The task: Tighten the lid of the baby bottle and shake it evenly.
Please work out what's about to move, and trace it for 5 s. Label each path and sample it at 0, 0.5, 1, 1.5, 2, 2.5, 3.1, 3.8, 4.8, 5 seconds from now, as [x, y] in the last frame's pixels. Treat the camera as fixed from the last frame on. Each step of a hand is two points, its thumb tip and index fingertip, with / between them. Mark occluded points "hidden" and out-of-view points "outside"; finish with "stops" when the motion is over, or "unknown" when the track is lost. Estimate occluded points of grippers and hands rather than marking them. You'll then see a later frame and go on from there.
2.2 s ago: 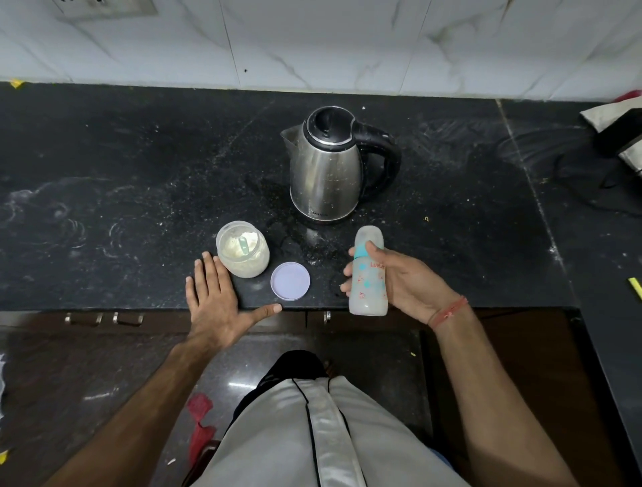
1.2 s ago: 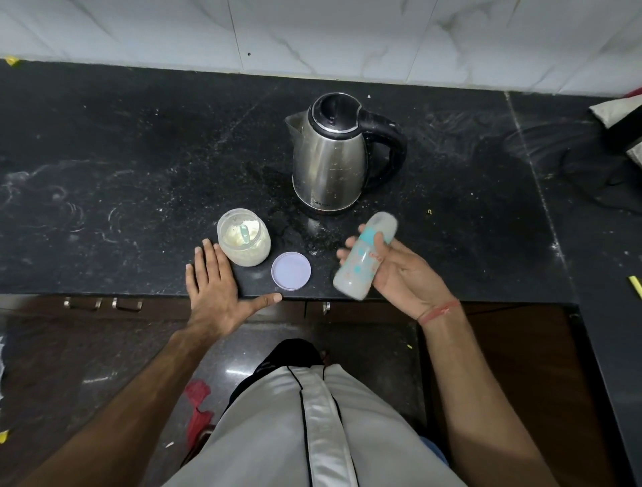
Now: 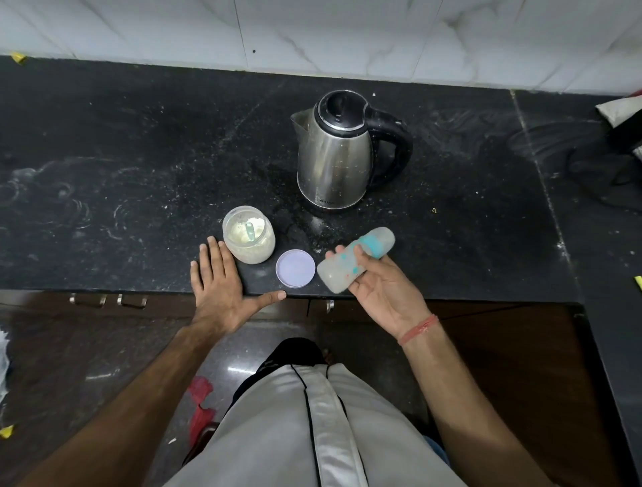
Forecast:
baby bottle with teal collar: [355, 260] [360, 263] [370, 258] [364, 262] [357, 266] [360, 261] [362, 270] [368, 252] [361, 243] [367, 237]
right hand: [357, 248]/[355, 239] [361, 254]/[357, 243] [367, 251]/[361, 243] [364, 252]/[358, 244] [359, 254]/[353, 247] [360, 249]/[353, 245] [363, 257]/[356, 250] [369, 240]/[362, 235] [360, 233]/[356, 221] [368, 227]/[371, 214]

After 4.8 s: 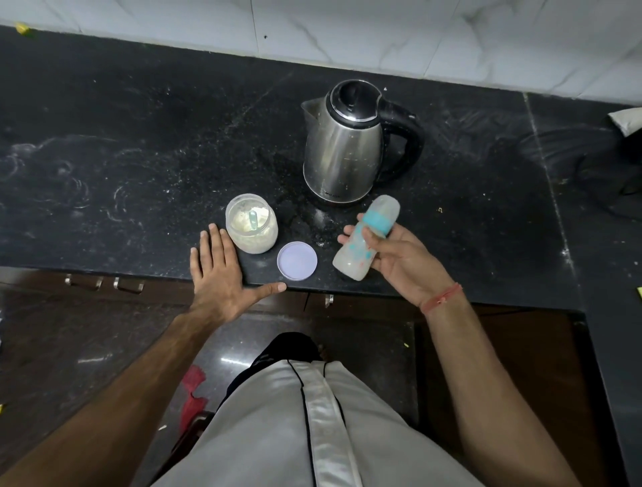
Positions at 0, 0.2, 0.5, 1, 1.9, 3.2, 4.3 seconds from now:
baby bottle with teal collar: [366, 238] [372, 232] [373, 228] [376, 224] [369, 241] [359, 241] [366, 247]
right hand: [366, 227]/[362, 215] [374, 222]/[378, 209] [373, 217]/[399, 196] [376, 212]/[404, 191] [375, 229]/[376, 217] [363, 226]/[364, 213] [363, 227]/[372, 221]

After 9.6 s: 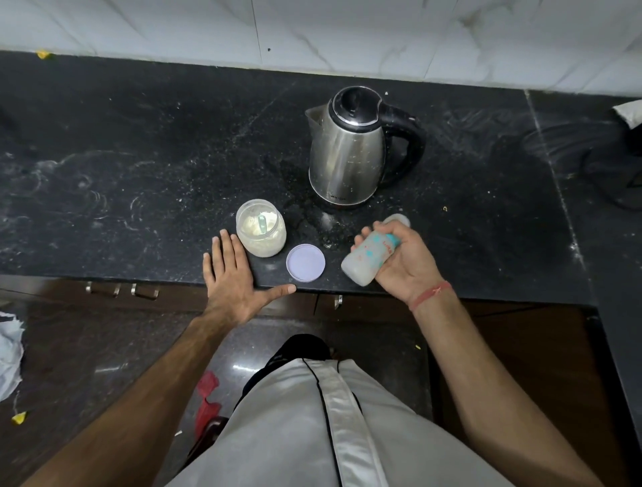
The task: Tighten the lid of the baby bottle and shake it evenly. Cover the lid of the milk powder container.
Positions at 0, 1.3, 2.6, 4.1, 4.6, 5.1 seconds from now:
baby bottle with teal collar: [374, 251] [379, 252] [371, 261] [373, 258] [376, 233] [360, 233]
left hand: [296, 286]/[229, 236] [296, 285]/[229, 236] [296, 285]/[230, 235] [295, 285]/[229, 235] [296, 284]/[229, 234] [292, 258]/[227, 215]
right hand: [371, 230]/[373, 228] [378, 233]/[379, 227] [362, 241]/[362, 233] [364, 238]/[364, 235] [361, 216]/[368, 211] [344, 235]/[354, 221]

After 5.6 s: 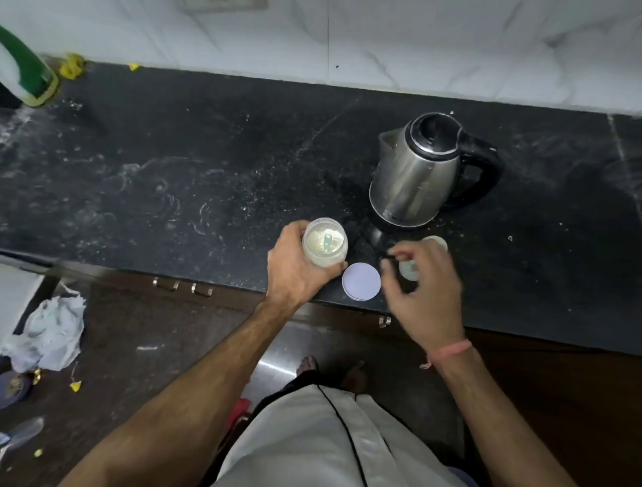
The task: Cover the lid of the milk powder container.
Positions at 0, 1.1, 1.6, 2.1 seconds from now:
round lavender lid: [361, 281] [322, 235] stops
left hand: [350, 264]/[313, 227] [341, 261]/[308, 236] stops
right hand: [384, 263]/[397, 247] [300, 262]/[301, 220] [308, 252]/[344, 233] [314, 260]/[310, 214]

